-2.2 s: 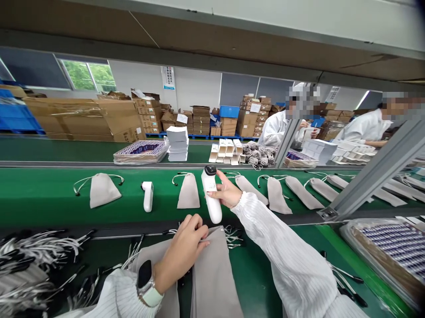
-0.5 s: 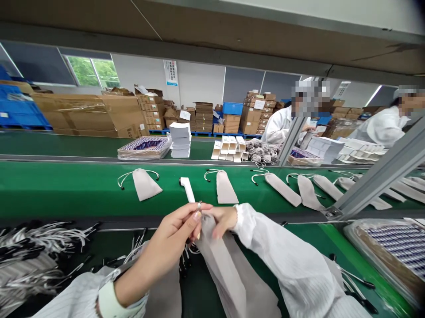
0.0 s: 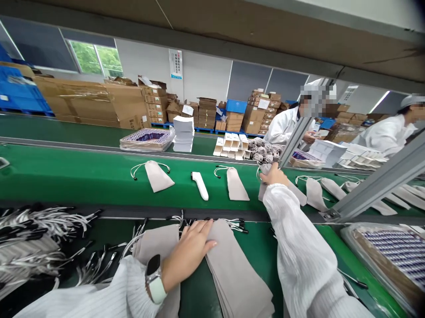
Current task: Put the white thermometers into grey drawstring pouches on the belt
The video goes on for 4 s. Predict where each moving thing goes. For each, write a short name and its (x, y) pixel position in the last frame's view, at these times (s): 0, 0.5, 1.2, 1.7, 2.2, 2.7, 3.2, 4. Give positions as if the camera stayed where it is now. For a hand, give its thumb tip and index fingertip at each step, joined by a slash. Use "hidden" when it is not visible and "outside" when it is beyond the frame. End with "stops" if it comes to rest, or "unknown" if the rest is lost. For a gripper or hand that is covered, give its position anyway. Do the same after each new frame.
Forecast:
white thermometer: (200, 185) (205, 187) (223, 181) hidden hidden hidden hidden hidden
grey drawstring pouch: (266, 181) (336, 190) stops
grey drawstring pouch: (236, 269) (236, 269) (217, 270) (224, 266) (198, 262) (230, 255) (269, 261) (257, 191)
left hand: (215, 243)/(217, 222) (210, 234)/(212, 223) (201, 236)/(203, 233) (213, 228)/(206, 235) (202, 210)/(195, 220) (203, 227)/(194, 249) (225, 178)/(217, 200) (214, 234)/(224, 220)
right hand: (263, 175)/(273, 169) (215, 192)/(217, 182) (224, 187)/(225, 185) (214, 190)/(219, 166) (199, 204)/(202, 216) (220, 182)/(225, 192) (236, 238)/(197, 227) (257, 183)/(263, 178)

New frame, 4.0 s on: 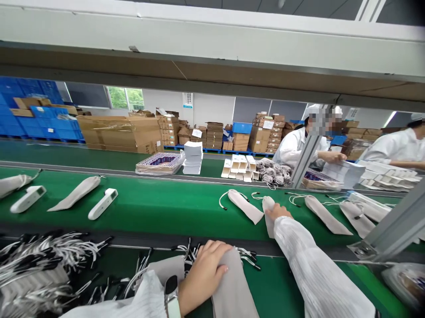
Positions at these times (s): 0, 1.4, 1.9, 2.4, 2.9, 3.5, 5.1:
white thermometer: (103, 203) (103, 203) (103, 203) (103, 203) (103, 203) (103, 203) (200, 202)
grey drawstring pouch: (270, 216) (311, 222) stops
grey drawstring pouch: (234, 287) (219, 300) (225, 293) (229, 292) (225, 296) (224, 296) (233, 268)
left hand: (225, 270)/(236, 252) (223, 290)/(219, 276) (222, 272)/(216, 264) (216, 253)/(217, 249) (214, 252)/(218, 254) (209, 255)/(215, 261) (223, 276)/(228, 281)
right hand: (269, 207)/(275, 201) (213, 270)/(219, 259) (224, 270)/(227, 256) (220, 252)/(219, 246) (223, 256)/(223, 250) (220, 259)/(222, 254) (209, 209)/(205, 191)

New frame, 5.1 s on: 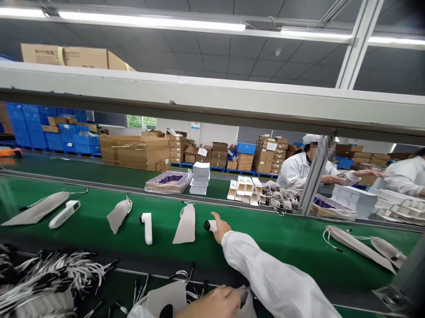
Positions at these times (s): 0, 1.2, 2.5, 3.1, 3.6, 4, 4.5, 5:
white thermometer: (147, 228) (147, 228) (147, 228) (204, 229) (248, 243) (270, 243) (247, 253) hidden
grey drawstring pouch: (247, 305) (237, 299) (266, 255) (299, 250) stops
grey drawstring pouch: hidden outside outside outside outside outside (241, 317) (231, 313)
left hand: (235, 316)/outside (220, 253)/(218, 251) unknown
right hand: (217, 234)/(213, 214) (236, 236)/(233, 242) (259, 228)/(257, 221) (206, 234)/(206, 222) (243, 225)/(245, 211) (243, 227)/(247, 216) (230, 242)/(229, 251) (226, 249)/(224, 270)

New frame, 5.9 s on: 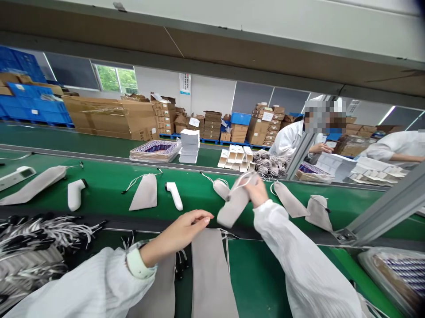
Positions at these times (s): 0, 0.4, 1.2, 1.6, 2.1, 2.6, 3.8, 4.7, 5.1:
white thermometer: (175, 195) (175, 195) (175, 195) (207, 195) (219, 195) hidden hidden hidden hidden
white thermometer: (76, 193) (76, 193) (76, 193) (76, 193) (76, 193) (76, 193) (76, 193) (76, 193) (199, 204)
grey drawstring pouch: (235, 203) (255, 204) (331, 204) stops
grey drawstring pouch: (211, 274) (211, 274) (209, 273) (214, 272) (218, 263) (220, 253) (257, 200) (278, 205) (278, 205)
left hand: (208, 220)/(214, 219) (203, 237)/(206, 234) (212, 228)/(201, 238) (219, 243)/(212, 256) (217, 234)/(212, 246) (210, 221)/(207, 232) (220, 249)/(224, 238) (207, 240)/(203, 241) (223, 259)/(208, 267)
right hand: (239, 183)/(245, 176) (259, 197)/(266, 187) (212, 225)/(215, 226) (205, 207)/(208, 193) (216, 193)/(225, 172) (213, 216)/(213, 222) (249, 189)/(255, 180) (209, 241)/(211, 232) (206, 214)/(208, 205)

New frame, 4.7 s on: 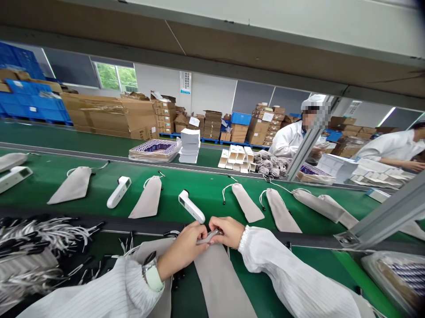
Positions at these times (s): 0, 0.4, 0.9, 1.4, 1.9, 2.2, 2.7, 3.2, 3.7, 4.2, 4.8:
white thermometer: (192, 207) (201, 207) (216, 203) (223, 206) (235, 212) (225, 219) (220, 213) hidden hidden hidden hidden
grey drawstring pouch: (220, 281) (222, 286) (215, 279) (219, 289) (219, 291) (217, 287) (213, 284) (202, 278) (193, 273) (237, 267) (266, 216)
left hand: (208, 243)/(204, 244) (226, 264)/(210, 272) (222, 255)/(202, 254) (234, 281)/(217, 279) (229, 258)/(217, 265) (223, 246)/(213, 257) (219, 241)/(205, 252) (205, 219)/(198, 235) (202, 212)/(192, 224) (208, 215)/(204, 235) (207, 249)/(208, 239)
right hand: (210, 244)/(212, 234) (207, 216)/(210, 206) (211, 198)/(212, 181) unknown

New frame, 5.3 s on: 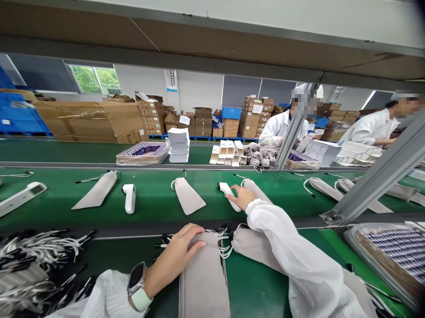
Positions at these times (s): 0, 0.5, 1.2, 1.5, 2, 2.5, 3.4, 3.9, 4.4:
white thermometer: (229, 196) (231, 181) (204, 215) hidden hidden hidden hidden hidden hidden
grey drawstring pouch: (203, 278) (203, 276) (202, 281) (191, 279) (200, 278) (233, 263) (258, 208) (262, 192) (269, 193)
grey drawstring pouch: hidden hidden hidden (206, 285) (206, 285) (206, 285) (206, 285) (206, 285) (199, 290)
left hand: (203, 240)/(207, 233) (204, 240)/(196, 250) (205, 242)/(194, 249) (195, 226)/(186, 239) (194, 232)/(185, 247) (203, 242)/(208, 231) (186, 264)/(206, 239) (198, 233)/(203, 221) (206, 249)/(203, 260)
right hand: (227, 198)/(232, 192) (227, 190)/(231, 174) (206, 209)/(207, 198) (198, 223)/(199, 240) (211, 201)/(208, 207) (207, 241)/(200, 214) (243, 197)/(243, 187) (235, 193)/(233, 187) (235, 206)/(235, 209)

